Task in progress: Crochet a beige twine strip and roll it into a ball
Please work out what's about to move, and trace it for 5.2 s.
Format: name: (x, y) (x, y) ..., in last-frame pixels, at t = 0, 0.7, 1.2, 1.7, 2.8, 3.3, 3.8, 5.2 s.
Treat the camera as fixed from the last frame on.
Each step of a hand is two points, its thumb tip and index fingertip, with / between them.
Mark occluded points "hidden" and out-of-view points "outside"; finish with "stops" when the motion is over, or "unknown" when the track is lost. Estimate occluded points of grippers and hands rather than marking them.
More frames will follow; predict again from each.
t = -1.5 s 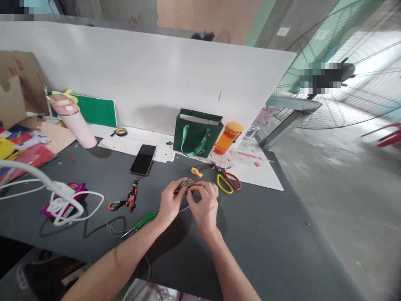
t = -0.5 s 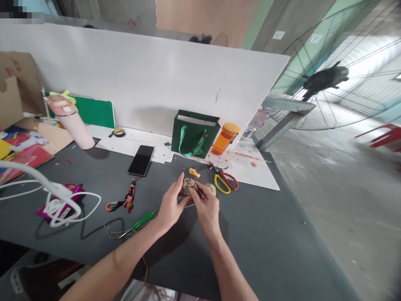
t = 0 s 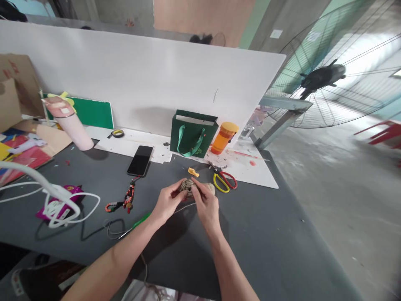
rolled crocheted beige twine ball: (187, 186) (189, 192) (184, 185) (185, 186) (180, 182) (179, 181) (176, 182) (174, 178)
metal needle with yellow tab: (192, 171) (192, 171) (192, 171) (192, 171) (192, 171) (192, 171) (193, 172) (204, 195)
metal needle with yellow tab: (195, 173) (195, 173) (195, 173) (195, 173) (195, 173) (195, 173) (194, 173) (205, 195)
left hand: (189, 191)/(189, 179) (190, 194)/(191, 184) (186, 187)/(185, 179) (189, 189)/(187, 181) (182, 182)/(182, 181) (181, 181)/(179, 178) (176, 181)/(176, 179) (173, 179)/(175, 177)

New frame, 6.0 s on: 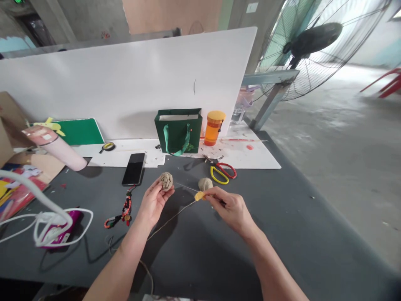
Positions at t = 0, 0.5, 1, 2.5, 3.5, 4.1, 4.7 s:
rolled crocheted beige twine ball: (166, 181) (169, 183) (169, 182) (174, 183) (176, 185) (178, 186) (189, 192)
left hand: (166, 181)/(165, 177) (169, 182)/(168, 176) (169, 182)/(169, 177) (173, 183)/(173, 177) (177, 186)/(177, 178) (179, 188)/(179, 178) (186, 195)/(182, 176)
right hand: (207, 195)/(202, 198) (206, 196)/(201, 200) (204, 197)/(200, 202) (205, 198)/(200, 203) (208, 198)/(202, 203) (206, 199)/(201, 205) (200, 200)/(199, 206)

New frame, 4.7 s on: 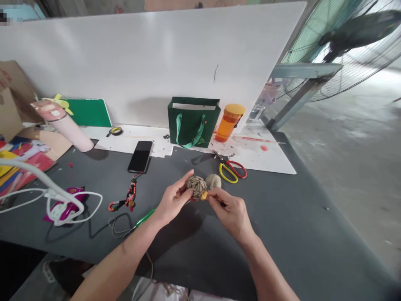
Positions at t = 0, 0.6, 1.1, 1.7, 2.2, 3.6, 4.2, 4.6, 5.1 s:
rolled crocheted beige twine ball: (196, 186) (189, 186) (190, 189) (187, 184) (187, 190) (198, 206) (194, 200) (191, 187) (192, 175)
metal needle with yellow tab: (204, 196) (199, 193) (199, 198) (195, 194) (192, 202) (192, 219) (192, 214) (196, 200) (200, 182)
metal needle with yellow tab: (205, 195) (199, 193) (199, 198) (199, 196) (214, 185) (202, 194) (197, 191) (184, 179) (180, 171)
left hand: (194, 189)/(190, 169) (194, 188)/(193, 178) (196, 187)/(196, 187) (189, 179)/(190, 182) (192, 186)/(193, 186) (205, 203)/(204, 195) (200, 196)/(197, 188) (192, 182)/(187, 180) (182, 173)/(185, 173)
right hand: (208, 196)/(205, 201) (201, 192)/(198, 195) (198, 188)/(198, 194) (197, 194)/(200, 192) (212, 185)/(215, 190) (207, 192)/(206, 199) (204, 195)/(198, 190) (199, 195)/(199, 189) (206, 183)/(203, 186)

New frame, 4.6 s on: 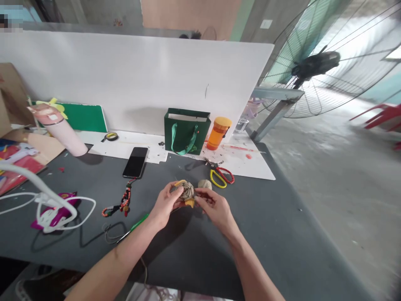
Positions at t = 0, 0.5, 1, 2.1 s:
rolled crocheted beige twine ball: (185, 191) (186, 180) (191, 161) (191, 173)
metal needle with yellow tab: (190, 203) (193, 187) (199, 163) (199, 173)
metal needle with yellow tab: (180, 183) (176, 176) (183, 160) (182, 175)
left hand: (186, 186)/(181, 185) (177, 178)/(180, 179) (177, 181)/(178, 180) (180, 188)/(180, 180)
right hand: (193, 198)/(192, 193) (199, 188)/(197, 191) (204, 164)/(201, 166) (200, 171)/(192, 168)

